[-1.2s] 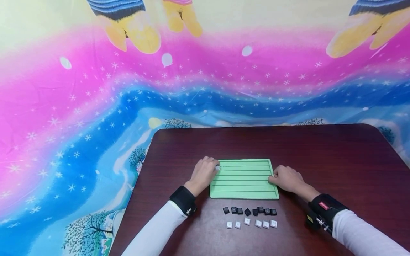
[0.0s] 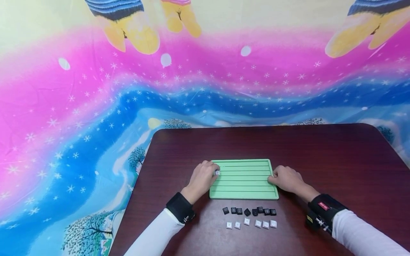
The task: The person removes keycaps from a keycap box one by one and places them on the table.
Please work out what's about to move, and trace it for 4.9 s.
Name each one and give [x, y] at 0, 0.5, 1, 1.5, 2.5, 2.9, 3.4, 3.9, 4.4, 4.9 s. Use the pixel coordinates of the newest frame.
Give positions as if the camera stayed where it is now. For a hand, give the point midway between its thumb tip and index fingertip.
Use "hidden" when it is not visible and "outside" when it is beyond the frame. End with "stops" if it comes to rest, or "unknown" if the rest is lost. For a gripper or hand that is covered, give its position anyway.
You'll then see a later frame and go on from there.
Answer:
white keycap: [218, 173] [218, 176] [219, 180] [219, 185] [219, 196] [219, 199] [219, 204] [220, 209] [219, 214] [219, 219]
left hand: [221, 173] [222, 176] [223, 180] [223, 185] [223, 196] [223, 199] [224, 205] [224, 210] [223, 215] [223, 222]

